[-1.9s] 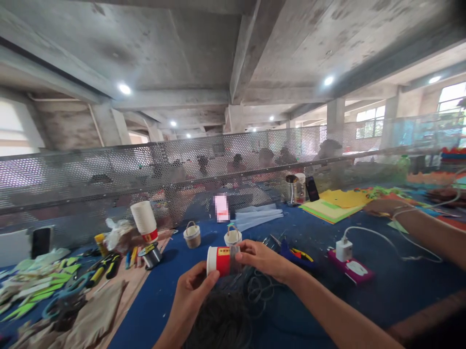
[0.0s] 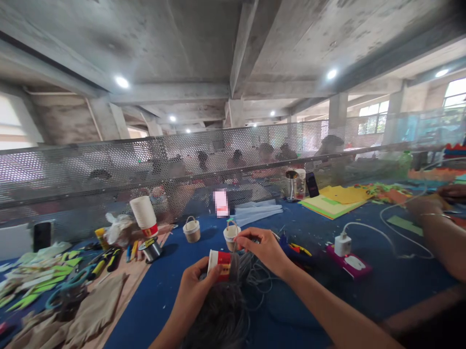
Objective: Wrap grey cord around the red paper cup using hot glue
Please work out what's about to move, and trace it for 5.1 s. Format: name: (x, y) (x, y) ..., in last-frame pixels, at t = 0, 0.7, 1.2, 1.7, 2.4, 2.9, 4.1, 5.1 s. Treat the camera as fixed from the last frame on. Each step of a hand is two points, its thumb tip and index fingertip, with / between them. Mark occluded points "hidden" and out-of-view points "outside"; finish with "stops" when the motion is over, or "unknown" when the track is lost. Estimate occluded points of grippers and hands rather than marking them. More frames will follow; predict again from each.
red and white paper cup: (223, 266) (227, 269) (228, 269) (219, 256) (212, 247) (214, 241) (209, 246) (209, 246)
blue hot glue gun: (289, 248) (289, 248) (289, 248) (289, 248) (289, 248) (290, 253) (244, 249) (242, 253)
left hand: (224, 264)/(227, 265) (225, 272)/(230, 271) (225, 271)/(229, 269) (217, 258)/(221, 255) (212, 255)/(212, 250) (212, 247)/(214, 242) (208, 248)/(210, 245) (209, 249)/(210, 245)
right hand: (237, 239)/(235, 243) (237, 242)/(237, 247) (234, 250)/(233, 254) (242, 244)/(237, 248) (299, 235)/(291, 233) (299, 260)/(292, 248) (241, 260)/(245, 265) (241, 264)/(246, 264)

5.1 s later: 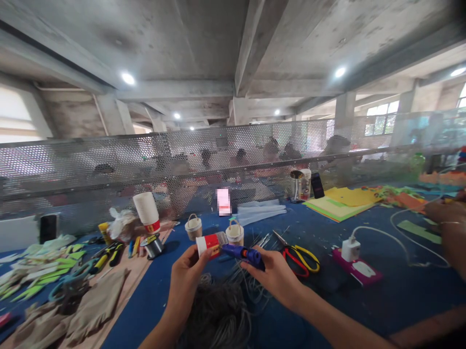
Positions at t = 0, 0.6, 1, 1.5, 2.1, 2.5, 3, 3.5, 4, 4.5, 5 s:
blue hot glue gun: (245, 255) (246, 255) (245, 255) (246, 255) (246, 253) (247, 253) (247, 253) (248, 251) (249, 249) (251, 248) (253, 245)
left hand: (211, 249)/(213, 244) (212, 248)/(212, 245) (212, 249)/(212, 245) (213, 249)/(212, 246) (213, 249)/(213, 246) (214, 250)/(214, 246) (213, 249)/(213, 246) (215, 251)/(215, 247) (215, 253)/(216, 248) (218, 256)/(218, 250) (217, 257)/(217, 255)
right hand: (244, 265)/(249, 266) (245, 265)/(251, 267) (244, 265)/(250, 268) (246, 264)/(250, 267) (245, 263)/(250, 265) (245, 263)/(250, 265) (245, 263)/(251, 265) (247, 260)/(252, 264) (247, 258)/(252, 262) (248, 256)/(252, 259) (249, 255)/(250, 255)

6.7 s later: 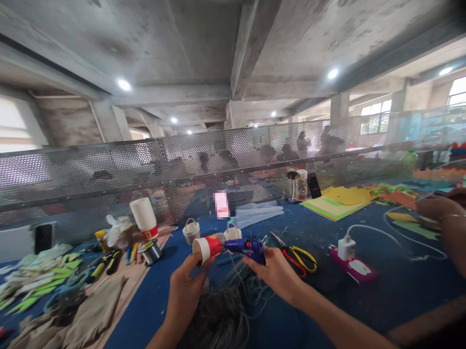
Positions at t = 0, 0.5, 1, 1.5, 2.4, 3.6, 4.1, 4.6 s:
red and white paper cup: (209, 247) (209, 246) (210, 252) (210, 255) (214, 255) (224, 267) stops
blue hot glue gun: (248, 248) (245, 251) (245, 251) (262, 249) (288, 254) stops
left hand: (212, 260)/(211, 259) (212, 256)/(211, 253) (207, 252)/(211, 249) (208, 253)/(211, 250) (211, 257)/(215, 251) (224, 266)/(224, 268) (224, 270)/(225, 270) (224, 270)/(225, 269)
right hand: (245, 259)/(245, 259) (244, 263)/(242, 260) (244, 263)/(241, 255) (277, 261)/(267, 242) (264, 264)/(260, 245) (235, 246)/(234, 248) stops

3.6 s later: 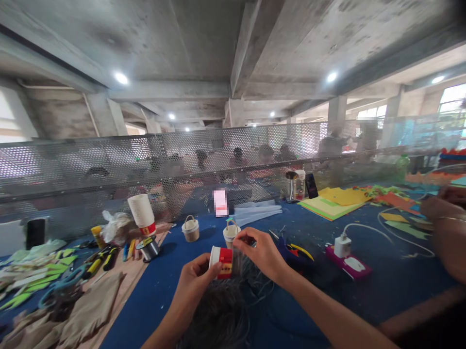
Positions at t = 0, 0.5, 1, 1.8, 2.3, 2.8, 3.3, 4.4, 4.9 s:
red and white paper cup: (225, 263) (225, 263) (225, 262) (225, 265) (225, 266) (226, 268) (223, 253) (223, 263) (227, 268)
left hand: (225, 261)/(225, 264) (226, 265)/(226, 266) (226, 265)/(226, 265) (222, 270)/(222, 269) (221, 272)/(221, 273) (222, 274)/(222, 276) (219, 261)/(220, 259) (225, 263)/(226, 265) (227, 268)/(229, 272)
right hand: (236, 242)/(235, 244) (237, 243)/(236, 244) (237, 244)/(237, 246) (237, 246)/(237, 250) (237, 249)/(237, 253) (237, 254)/(240, 258) (236, 261)/(231, 250) (244, 242)/(243, 244) (243, 241)/(244, 244)

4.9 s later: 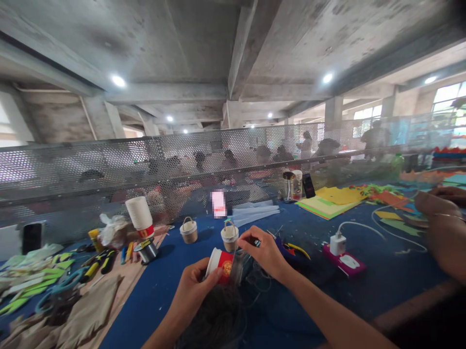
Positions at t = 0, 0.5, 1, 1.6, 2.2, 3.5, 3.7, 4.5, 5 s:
red and white paper cup: (224, 268) (225, 270) (224, 269) (220, 262) (216, 254) (213, 259) (215, 259) (213, 251) (208, 249)
blue hot glue gun: (286, 250) (286, 250) (286, 250) (286, 250) (286, 250) (297, 252) (306, 248) (254, 231) (243, 249)
left hand: (224, 268)/(227, 272) (223, 269)/(225, 276) (222, 269)/(225, 271) (220, 262)/(223, 260) (216, 260)/(218, 260) (215, 268)/(212, 259) (217, 268)/(215, 260) (211, 253)/(213, 250) (209, 255)/(209, 249)
right hand: (240, 241)/(241, 244) (239, 243)/(239, 246) (238, 247)/(239, 249) (240, 240)/(238, 246) (257, 234)/(255, 237) (296, 253)/(296, 246) (301, 247)/(299, 233) (241, 238)/(239, 240) (237, 260)/(238, 259)

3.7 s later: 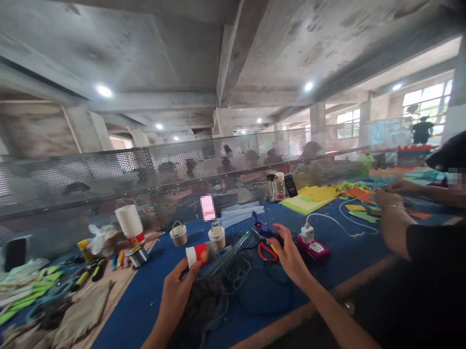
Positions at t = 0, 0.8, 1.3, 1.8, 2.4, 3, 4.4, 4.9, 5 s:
red and white paper cup: (200, 254) (198, 248) (194, 247) stops
blue hot glue gun: (267, 234) (219, 220) (214, 236) (214, 239) stops
left hand: (201, 261)/(201, 256) (196, 249)/(199, 248) (194, 251)/(196, 247) stops
right hand: (274, 238)/(274, 227) (221, 233)/(221, 235) (218, 253)/(220, 253) stops

